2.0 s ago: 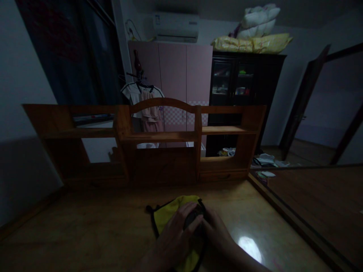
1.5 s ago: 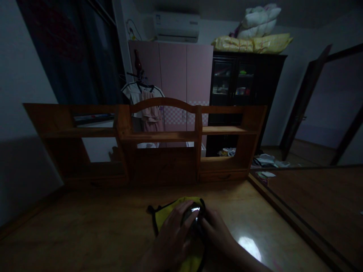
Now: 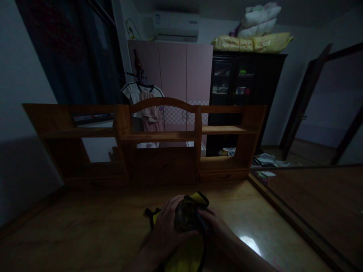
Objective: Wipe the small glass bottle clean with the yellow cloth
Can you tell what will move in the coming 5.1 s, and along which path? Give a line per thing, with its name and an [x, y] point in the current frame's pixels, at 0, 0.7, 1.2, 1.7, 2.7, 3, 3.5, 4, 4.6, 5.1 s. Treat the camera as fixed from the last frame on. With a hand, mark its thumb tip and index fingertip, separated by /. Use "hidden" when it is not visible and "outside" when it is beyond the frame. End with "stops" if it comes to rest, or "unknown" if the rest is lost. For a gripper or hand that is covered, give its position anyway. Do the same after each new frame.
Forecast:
small glass bottle: [185, 215] [184, 216] [185, 219] [187, 224] [191, 227] stops
yellow cloth with dark trim: [185, 245] [187, 248] [188, 249] [185, 242] [181, 230] [182, 234] [181, 232] [178, 228] [181, 231] [185, 249]
left hand: [194, 230]/[182, 199] [194, 234]/[182, 200] [195, 238]/[183, 202] [196, 249]/[186, 206] [200, 249]/[194, 210] [199, 242]/[190, 206] [200, 244]/[193, 208] [200, 244]/[196, 211] [201, 250]/[194, 209] [199, 245]/[191, 207]

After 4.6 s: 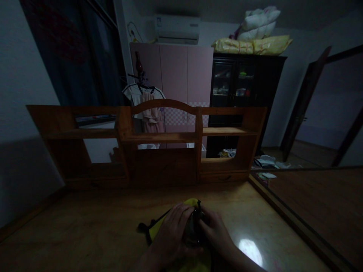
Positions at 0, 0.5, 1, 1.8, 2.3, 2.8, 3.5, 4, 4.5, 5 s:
small glass bottle: [193, 227] [192, 227] [188, 217] [187, 219] [186, 216] [191, 231] [193, 229] [190, 223] [193, 222] [194, 224]
yellow cloth with dark trim: [181, 233] [185, 250] [188, 248] [201, 245] [201, 243] [206, 254] [200, 255] [181, 237] [171, 218] [175, 215]
left hand: [201, 251]/[194, 210] [200, 246]/[192, 208] [196, 234]/[186, 202] [196, 244]/[183, 203] [194, 240]/[183, 199] [200, 253]/[196, 214] [200, 246]/[199, 213] [193, 238]/[196, 209] [192, 235]/[203, 216] [197, 243]/[199, 209]
right hand: [197, 218]/[192, 213] [198, 213]/[193, 213] [198, 213]/[195, 205] [199, 216]/[190, 210] [200, 210]/[191, 208] [194, 230]/[190, 215] [195, 220]/[188, 215] [193, 229]/[188, 210] [196, 220]/[193, 206] [197, 217]/[193, 213]

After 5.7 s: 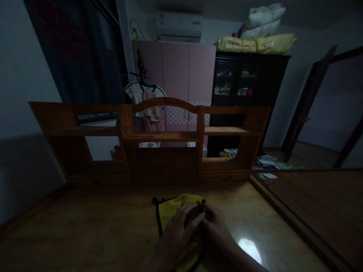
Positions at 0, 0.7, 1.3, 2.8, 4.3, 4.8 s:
left hand: [194, 236]/[204, 215] [190, 232]/[204, 223] [186, 234]/[201, 221] [188, 233]/[203, 223] [193, 233]/[203, 221] [200, 231]/[206, 220]

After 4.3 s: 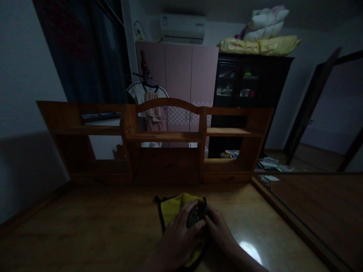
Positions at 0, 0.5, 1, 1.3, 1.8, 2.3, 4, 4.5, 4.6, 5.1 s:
left hand: [195, 233]/[205, 222] [201, 231]/[208, 221] [201, 231]/[211, 225] [196, 232]/[210, 224] [187, 225]/[204, 213] [194, 231]/[207, 218] [193, 231]/[209, 227] [198, 236]/[206, 216] [197, 238]/[206, 215] [194, 230]/[202, 213]
right hand: [202, 213]/[199, 204] [200, 220]/[197, 204] [201, 217]/[198, 208] [204, 217]/[202, 206] [199, 218]/[197, 204] unknown

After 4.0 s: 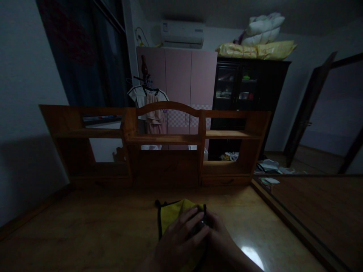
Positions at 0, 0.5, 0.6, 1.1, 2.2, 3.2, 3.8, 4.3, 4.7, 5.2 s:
left hand: [192, 235]/[208, 231] [198, 239]/[205, 219] [197, 241]/[205, 218] [194, 234]/[202, 216] [197, 233]/[211, 224] [193, 231]/[209, 225] [187, 230]/[199, 214] [197, 231]/[207, 221] [189, 232]/[204, 221] [186, 234]/[203, 220]
right hand: [199, 223]/[197, 211] [201, 216]/[197, 210] [201, 216]/[198, 210] [200, 215]/[197, 209] [200, 223]/[197, 208] unknown

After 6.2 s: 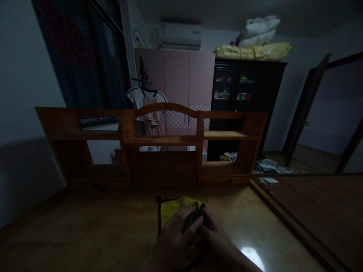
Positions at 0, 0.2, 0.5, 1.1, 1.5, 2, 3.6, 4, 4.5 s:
small glass bottle: [194, 225] [194, 227] [194, 230] [195, 232] [193, 230] [194, 233] [193, 231] stops
left hand: [190, 234]/[202, 220] [192, 237]/[203, 222] [197, 243]/[204, 225] [202, 250]/[202, 222] [201, 248]/[199, 217] [197, 241]/[205, 226] [198, 243]/[201, 219] [201, 248]/[198, 215] [198, 242]/[194, 210]

